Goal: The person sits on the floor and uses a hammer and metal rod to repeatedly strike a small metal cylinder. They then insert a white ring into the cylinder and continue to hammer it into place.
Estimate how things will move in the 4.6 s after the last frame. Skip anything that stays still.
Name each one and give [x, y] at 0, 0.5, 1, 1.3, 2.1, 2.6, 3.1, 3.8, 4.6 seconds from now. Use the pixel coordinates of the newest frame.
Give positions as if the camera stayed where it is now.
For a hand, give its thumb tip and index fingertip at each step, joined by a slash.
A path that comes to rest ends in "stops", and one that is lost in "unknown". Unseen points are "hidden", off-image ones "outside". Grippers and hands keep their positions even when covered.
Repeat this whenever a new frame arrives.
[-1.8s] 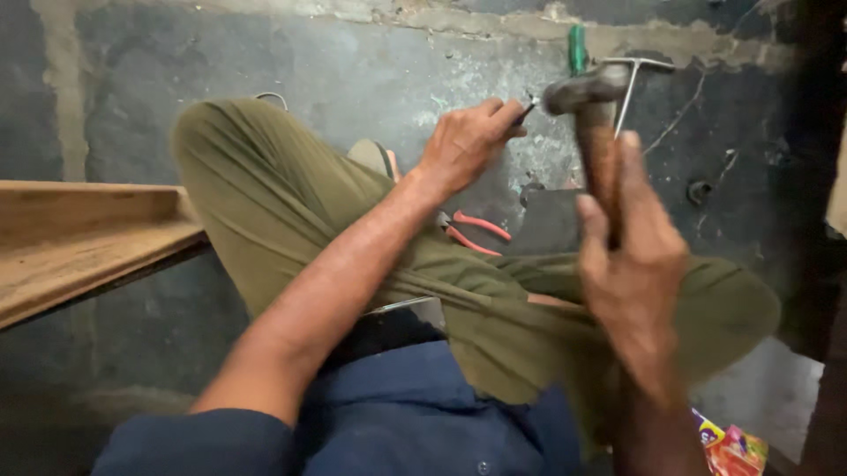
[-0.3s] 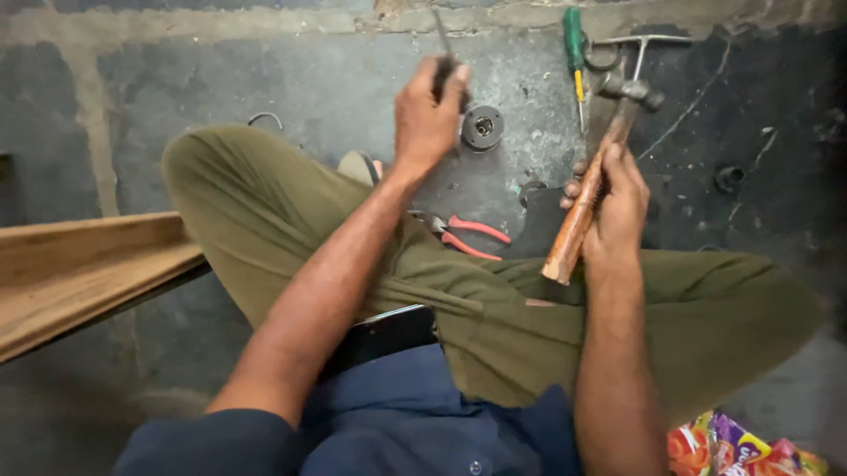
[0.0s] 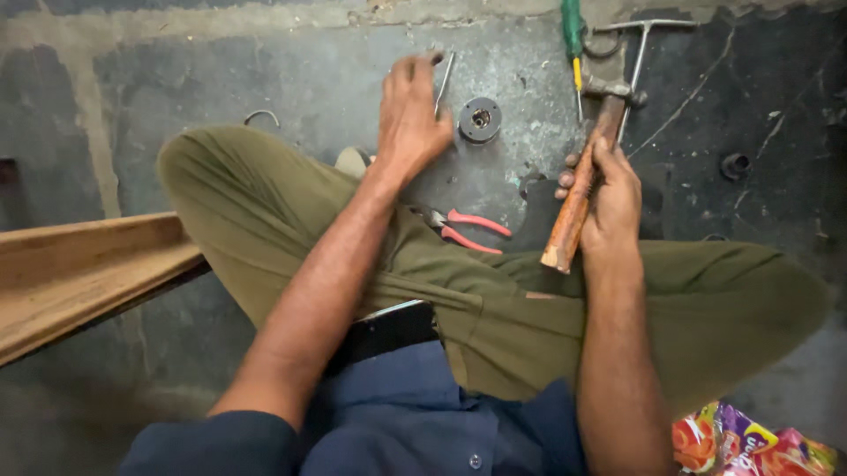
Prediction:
wooden-handled hammer: [593, 164] [590, 147] [588, 143] [587, 154] [608, 182] [645, 202] [670, 215] [660, 244] [602, 136]
small dark metal cylinder: [479, 120] [485, 93] [459, 67] [507, 50] [504, 93] [512, 100] [509, 107] [508, 109] [477, 108]
left hand: [447, 107]/[439, 57] [493, 80]/[493, 77] [429, 20]/[479, 52] [549, 86]/[530, 30] [522, 102]/[508, 67] [521, 109]/[512, 73] [523, 113]/[511, 77] [521, 116]/[509, 78] [454, 52]/[487, 86]
right hand: [603, 143]/[592, 140] [600, 123]/[588, 120] [596, 104]/[577, 117] [590, 115]/[578, 123] [568, 233]/[640, 179] [590, 268]/[663, 224] [616, 256]/[688, 201] [580, 258]/[647, 207] [593, 139]/[607, 127]

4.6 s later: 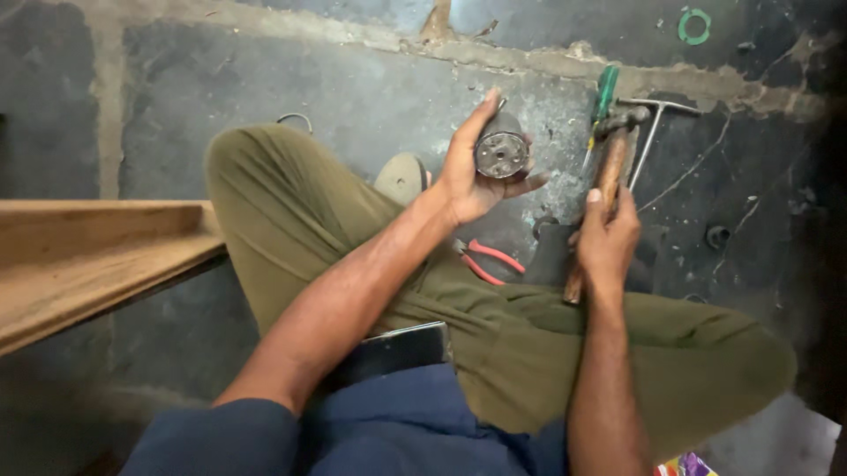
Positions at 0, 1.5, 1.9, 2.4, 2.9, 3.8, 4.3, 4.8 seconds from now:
wooden-handled hammer: [603, 192] [603, 179] [603, 179] [603, 179] [603, 179] [590, 189] [704, 241] [635, 251]
small dark metal cylinder: [502, 148] [484, 98] [503, 102] [534, 177] [527, 178] [530, 161] [527, 141] [537, 139]
thin metal rod: [502, 103] [528, 178] [557, 206] [595, 229] [569, 210] [556, 171] [555, 147] [498, 199]
left hand: [489, 95]/[512, 130] [451, 55]/[509, 88] [540, 104]/[521, 90] [544, 194]/[545, 148] [538, 197]/[542, 150] [564, 189]/[540, 146] [567, 168]/[532, 126] [573, 174]/[549, 123]
right hand: [593, 192]/[604, 184] [526, 204]/[547, 171] [562, 204]/[561, 192] [569, 211]/[583, 202] [550, 199]/[559, 197] [553, 213]/[608, 191] [651, 275]/[687, 250] [602, 292]/[671, 241]

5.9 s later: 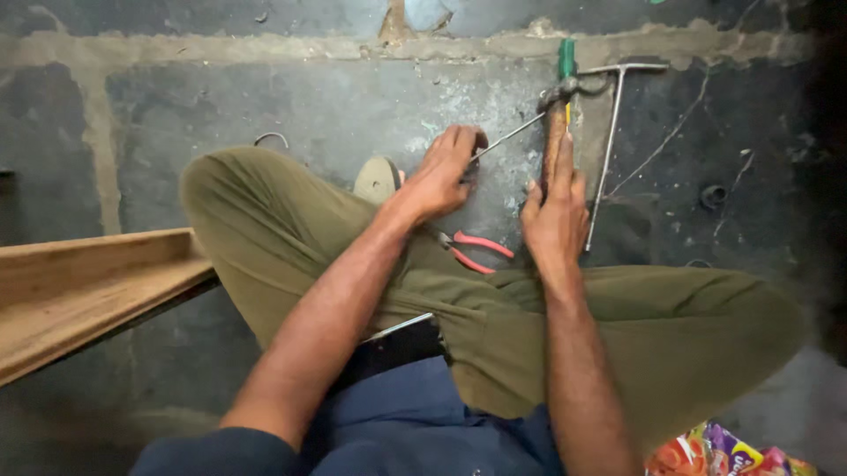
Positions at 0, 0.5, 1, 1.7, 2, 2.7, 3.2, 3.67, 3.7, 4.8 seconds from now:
wooden-handled hammer: [556, 152] [549, 155] [556, 154] [603, 171] [604, 172] [604, 172] [604, 172] [604, 172] [590, 178] outside
small dark metal cylinder: hidden hidden hidden [472, 149] [484, 164] [459, 152] [475, 171] hidden hidden hidden
thin metal rod: [507, 136] [521, 177] [521, 177] [546, 174] [533, 166] [538, 172] [526, 180] [528, 167] [527, 164] [554, 116]
left hand: [466, 181]/[482, 142] [505, 193]/[507, 145] [516, 164]/[517, 153] [528, 178]/[528, 156] [510, 179]/[512, 158] [479, 169]/[467, 127] [492, 189]/[494, 146] [511, 170]/[510, 159] [510, 166]/[509, 156] [534, 126]/[525, 112]
right hand: [531, 190]/[571, 138] [528, 193]/[558, 136] [540, 189]/[577, 134] [564, 163]/[611, 145] [550, 151]/[557, 139] [530, 152]/[533, 140] [511, 173]/[525, 161] [591, 168]/[612, 146] [593, 160]/[623, 141] [728, 296]/outside

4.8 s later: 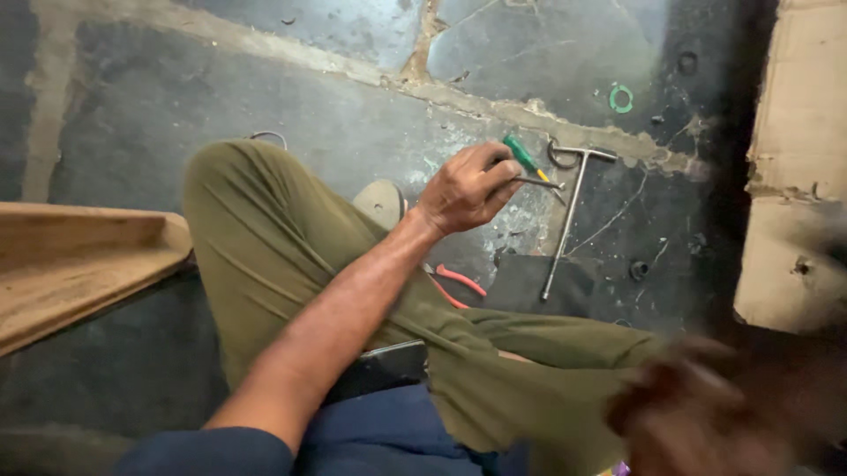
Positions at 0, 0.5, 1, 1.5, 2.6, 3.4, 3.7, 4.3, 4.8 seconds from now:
wooden-handled hammer: [781, 364] [802, 386] [751, 408] [736, 327] [566, 267] [499, 246] stops
small dark metal cylinder: hidden hidden hidden hidden [476, 154] [507, 153] [509, 162] [509, 170] [502, 160]
thin metal rod: [533, 181] [533, 178] [550, 183] [569, 189] [520, 228] [520, 228] [520, 228] [520, 235] [532, 222]
left hand: [517, 185]/[514, 172] [514, 187]/[513, 175] [513, 186]/[512, 175] [522, 196]/[518, 186] [484, 145]/[478, 130] [467, 119]/[525, 147] [469, 127]/[529, 157] [470, 132]/[533, 167] [505, 134]/[516, 141]
right hand: [677, 353]/[812, 325] [693, 384]/[837, 368] [703, 391]/outside [672, 381]/[760, 324] [566, 261]/[587, 235] [516, 237]/[523, 227] [522, 246]/[538, 228] [524, 245]/[541, 241] [533, 232]/[545, 235]

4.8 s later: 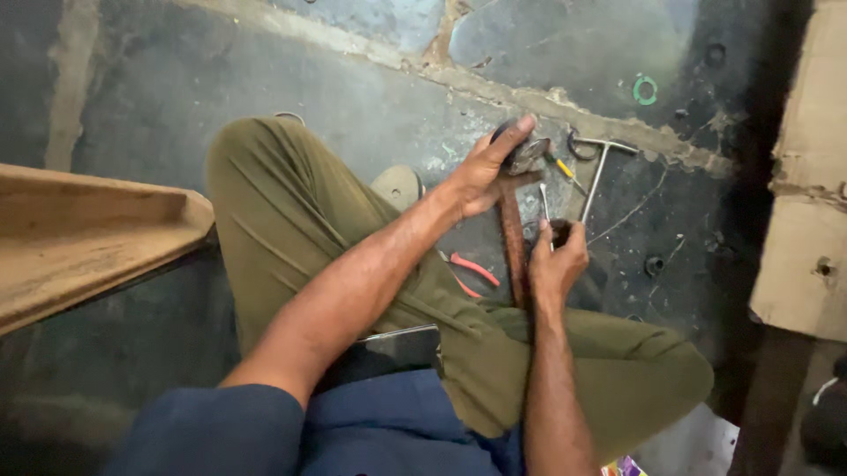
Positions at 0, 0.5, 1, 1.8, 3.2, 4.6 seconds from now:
wooden-handled hammer: [512, 231] [512, 231] [512, 231] [541, 212] [762, 439] [675, 321]
small dark metal cylinder: [520, 149] [527, 194] [528, 235] hidden hidden hidden
thin metal rod: [547, 214] [577, 257] [572, 245] [550, 176] [551, 202] [565, 186]
left hand: [525, 123]/[535, 131] [529, 213]/[547, 176] [549, 249]/[556, 221] [527, 176]/[528, 163] [525, 197]/[532, 180] [531, 192]/[531, 176]
right hand: [546, 224]/[558, 228] [573, 261]/[588, 260] [566, 242]/[579, 241] [543, 198]/[547, 193] [689, 370]/[812, 361] [623, 332]/[699, 309]

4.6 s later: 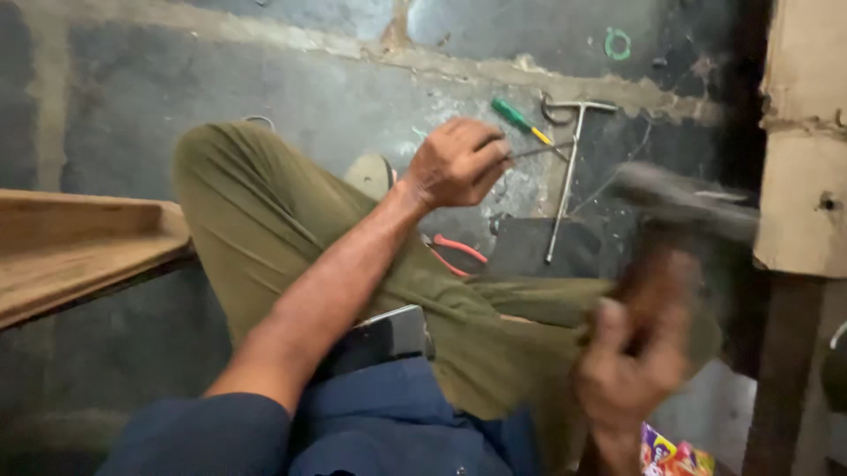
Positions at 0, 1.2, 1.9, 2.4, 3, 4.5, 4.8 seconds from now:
wooden-handled hammer: [655, 271] [525, 208] stops
small dark metal cylinder: hidden [461, 161] [457, 117] [490, 158] [493, 142] [507, 143] [500, 151]
thin metal rod: [536, 151] [439, 91] stops
T-handle socket wrench: [565, 181] [565, 181] [651, 148] [706, 169] [613, 193] hidden [502, 228]
left hand: [509, 163]/[505, 147] [454, 128]/[465, 142] [418, 91]/[471, 115] [512, 175]/[506, 136] [511, 168]/[496, 110] [537, 169]/[499, 81] [527, 178]/[501, 92]
right hand: [608, 290]/[682, 257] [542, 210]/[572, 208] [604, 193]/[614, 189] [649, 211]/[658, 197] [561, 287]/[583, 253] [616, 352]/[636, 322] [515, 292]/[526, 263]

